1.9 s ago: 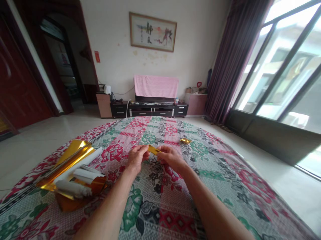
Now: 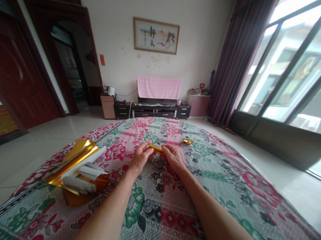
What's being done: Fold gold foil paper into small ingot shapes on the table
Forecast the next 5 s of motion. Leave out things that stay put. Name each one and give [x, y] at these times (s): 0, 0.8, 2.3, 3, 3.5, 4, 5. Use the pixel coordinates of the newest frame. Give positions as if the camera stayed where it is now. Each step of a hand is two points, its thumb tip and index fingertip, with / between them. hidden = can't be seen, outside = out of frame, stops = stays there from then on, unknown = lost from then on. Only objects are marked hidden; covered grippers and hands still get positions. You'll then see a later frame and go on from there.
small gold foil paper sheet: [156, 149] [159, 151] [159, 155] stops
left hand: [154, 149]/[152, 141] [151, 154]/[156, 149] [154, 157]/[155, 161] [153, 157]/[152, 161] [151, 159]/[152, 160] [151, 156]/[152, 160] [151, 163]/[153, 163]
right hand: [163, 148]/[161, 148] [165, 150]/[163, 150] [164, 157]/[163, 161] [164, 157]/[166, 162] [166, 157]/[166, 161] [166, 157]/[165, 162] [168, 159]/[166, 162]

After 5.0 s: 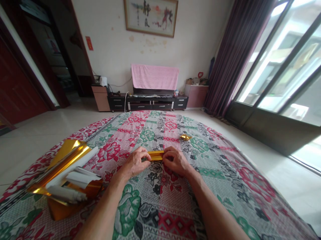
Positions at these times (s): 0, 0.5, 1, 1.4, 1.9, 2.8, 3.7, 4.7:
left hand: [148, 162]/[150, 161] [152, 158]/[155, 159] [152, 152]/[154, 152] [152, 148]/[153, 146] [153, 152]/[154, 150] [149, 152]/[153, 148] [148, 153]/[154, 152] [151, 149]/[154, 154]
right hand: [165, 158]/[163, 161] [162, 158]/[157, 153] [161, 154]/[155, 147] [158, 150]/[159, 142] [158, 151]/[157, 150] [159, 151]/[158, 149] [156, 150]/[154, 153] [157, 150]/[155, 152]

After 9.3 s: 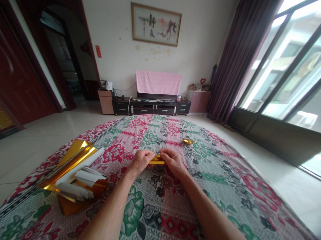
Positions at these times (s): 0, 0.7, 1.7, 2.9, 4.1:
small gold foil paper sheet: [157, 159] [157, 162] [157, 161] [158, 151] [159, 152]
left hand: [156, 154]/[156, 158] [157, 155]/[155, 161] [156, 155]/[155, 159] [153, 151]/[155, 148] [161, 155]/[160, 151]

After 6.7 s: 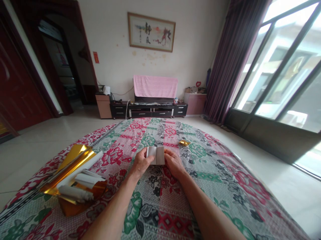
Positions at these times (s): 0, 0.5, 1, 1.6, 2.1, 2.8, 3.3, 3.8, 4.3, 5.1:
left hand: [155, 156]/[155, 150] [155, 156]/[155, 150] [155, 156]/[155, 150] [154, 155]/[154, 148] [154, 154]/[153, 148] [154, 153]/[154, 154] [154, 153]/[153, 153] [152, 153]/[153, 153] [153, 152]/[153, 152] [151, 153]/[151, 155]
right hand: [162, 153]/[157, 152] [160, 153]/[156, 151] [161, 152]/[158, 150] [159, 154]/[159, 151] [158, 155]/[158, 152] [155, 157]/[157, 151] [157, 156]/[158, 153] [163, 151]/[162, 152] [159, 153]/[159, 154] [157, 154]/[158, 157]

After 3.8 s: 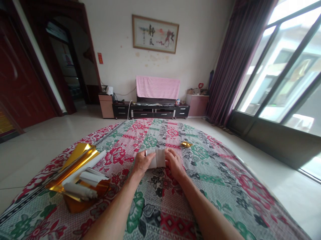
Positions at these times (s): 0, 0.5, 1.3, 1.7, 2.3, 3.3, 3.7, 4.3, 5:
small gold foil paper sheet: [156, 158] [155, 158] [155, 158] [155, 158] [156, 158] [158, 153] [158, 154] [159, 150] [160, 150]
left hand: [155, 153]/[155, 153] [155, 153]/[155, 153] [154, 154]/[154, 156] [154, 155]/[155, 156] [156, 155]/[157, 156] [160, 157]/[159, 147] [157, 157]/[156, 145] [156, 154]/[158, 149] [154, 152]/[155, 149]
right hand: [165, 152]/[164, 153] [162, 154]/[162, 155] [159, 155]/[160, 158] [159, 156]/[159, 155] [159, 158]/[159, 154] [162, 153]/[162, 151] stops

